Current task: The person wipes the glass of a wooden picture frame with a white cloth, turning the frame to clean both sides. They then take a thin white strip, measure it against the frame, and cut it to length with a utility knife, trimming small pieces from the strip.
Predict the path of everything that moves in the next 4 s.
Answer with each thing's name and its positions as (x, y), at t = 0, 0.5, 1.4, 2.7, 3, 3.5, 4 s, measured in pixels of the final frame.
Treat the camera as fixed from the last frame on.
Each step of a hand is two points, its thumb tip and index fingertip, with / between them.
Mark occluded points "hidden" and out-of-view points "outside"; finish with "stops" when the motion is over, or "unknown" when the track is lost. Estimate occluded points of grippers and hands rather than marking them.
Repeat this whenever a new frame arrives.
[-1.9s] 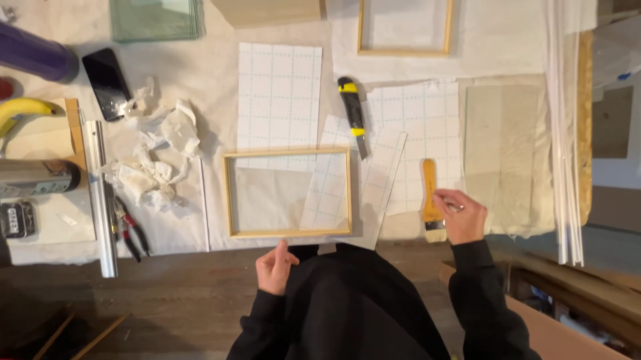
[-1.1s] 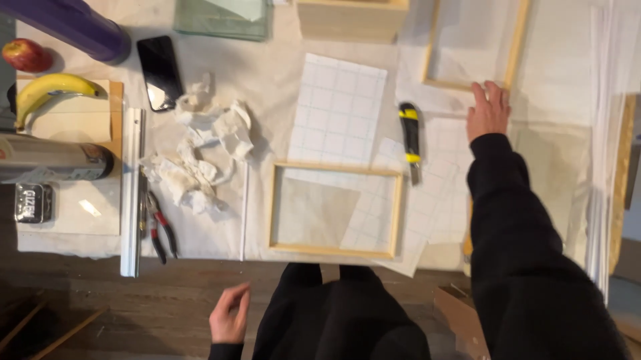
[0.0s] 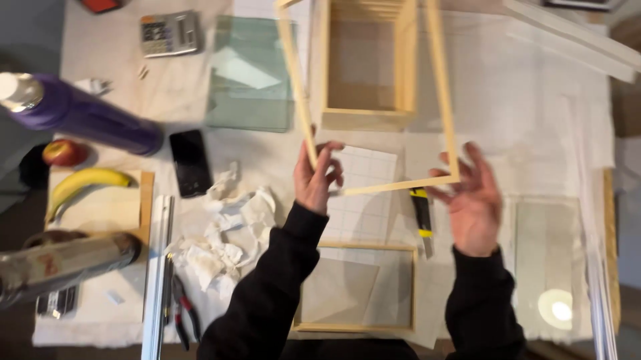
light wooden picture frame: (373, 85) (346, 42) (337, 99) stops
light wooden picture frame with glass: (355, 287) (355, 287) (355, 287) (355, 287) (355, 287) (332, 312) (331, 304)
left hand: (326, 149)/(317, 125) (301, 77)/(287, 54) (197, 279)/(194, 278) (235, 332)/(232, 331) (236, 337)/(231, 331) (281, 327)/(266, 310) (285, 327)/(268, 309)
right hand: (444, 186)/(457, 148) (394, 92)/(396, 79) (438, 191)/(432, 187) (432, 345)/(426, 336) (411, 356)/(408, 343) (393, 339)/(401, 321) (512, 310)/(513, 307)

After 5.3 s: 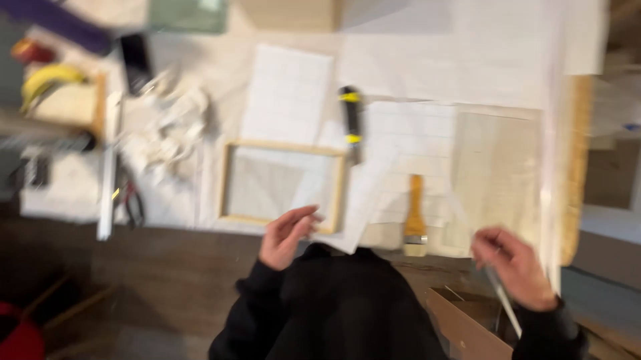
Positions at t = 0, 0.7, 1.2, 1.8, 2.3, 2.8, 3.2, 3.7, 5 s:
long thin white strip: (506, 305) (318, 278) (331, 252) (329, 213) (330, 212) (344, 214) (348, 214) (344, 216) (359, 215)
left hand: (306, 222)/(313, 207) (238, 259)/(252, 249) (248, 242)/(258, 233) (219, 218)/(204, 206) (218, 213)/(216, 202) (223, 207)/(223, 201) (225, 205)/(224, 200) (222, 205)/(222, 200) (322, 214)/(327, 210)
right hand: (481, 247)/(475, 243) (363, 295)/(361, 278) (339, 256)/(336, 246) (342, 217)/(339, 212) (337, 217)/(333, 209) (333, 219)/(333, 211) (327, 216)/(328, 212) (325, 217)/(326, 213) (333, 215)/(333, 204)

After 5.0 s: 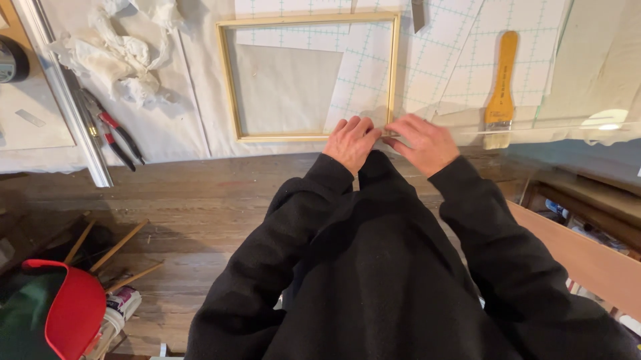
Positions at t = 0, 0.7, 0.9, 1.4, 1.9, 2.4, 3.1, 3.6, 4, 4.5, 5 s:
yellow and black utility knife: (418, 12) outside outside (427, 202) (397, 193) (395, 186) stops

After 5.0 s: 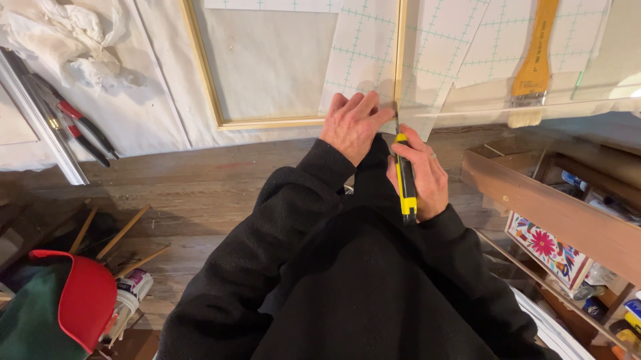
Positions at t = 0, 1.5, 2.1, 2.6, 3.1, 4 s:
long thin white strip: (443, 113) (440, 127) (442, 148) (446, 120) (446, 118) (440, 96)
yellow and black utility knife: (405, 176) (497, 257) (476, 180) (467, 205) (454, 227) (415, 230)
left hand: (375, 125)/(388, 115) (385, 155)/(397, 142) (393, 195)/(409, 167) (392, 150)/(403, 131) (389, 140)/(401, 122) (401, 197)/(407, 185)
right hand: (391, 155)/(401, 144) (518, 240)/(512, 208) (428, 167)/(459, 163) (442, 194)/(464, 175) (473, 203)/(442, 195) (404, 215)/(400, 194)

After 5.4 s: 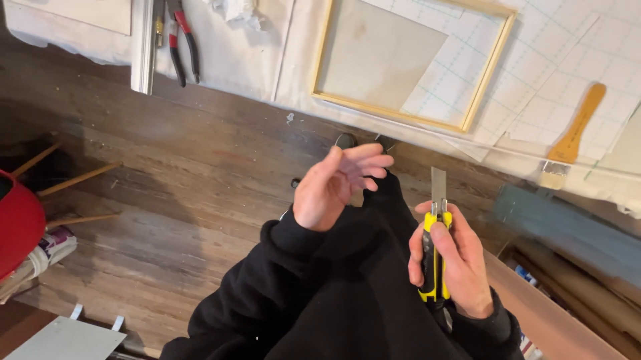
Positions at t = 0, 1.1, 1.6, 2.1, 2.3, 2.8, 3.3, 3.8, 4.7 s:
long thin white strip: (491, 148) (488, 161) (492, 162) (493, 163) (493, 162) (499, 165) stops
yellow and black utility knife: (436, 248) (469, 188) (467, 187) (467, 210) (476, 222) (509, 240) (443, 244) (462, 246) (444, 232)
left hand: (332, 147)/(375, 145) (450, 164)/(468, 148) (453, 166)/(473, 148) (452, 153)/(472, 138) (457, 151)/(471, 139) (462, 155)/(474, 145) (400, 250)/(405, 237) (389, 262)/(399, 238) (390, 261)/(401, 237)
right hand: (434, 224)/(417, 210) (459, 188)/(486, 164) (457, 186)/(485, 164) (476, 202)/(496, 178) (491, 212)/(490, 181) (527, 237)/(509, 200) (436, 240)/(433, 223) (450, 247)/(447, 229) (442, 221)/(438, 216)

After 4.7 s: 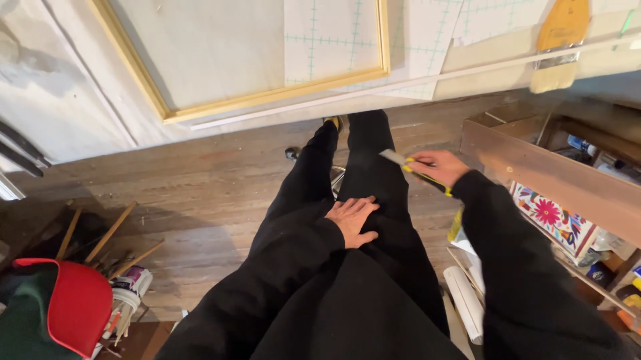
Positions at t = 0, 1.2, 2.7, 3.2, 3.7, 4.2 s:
long thin white strip: (446, 76) (432, 86) (431, 87) (433, 88) (437, 84) (448, 76)
yellow and black utility knife: (421, 173) (439, 214) (386, 153) (388, 151) (391, 148) (395, 140)
left hand: (372, 236)/(375, 203) (357, 128)/(367, 115) (365, 122)/(375, 98) (366, 123)/(376, 98) (368, 122)/(378, 97) (369, 125)/(381, 93)
right hand: (413, 163)/(408, 157) (436, 204)/(436, 173) (377, 153)/(391, 113) (376, 154)/(398, 116) (378, 147)/(398, 119) (383, 138)/(402, 116)

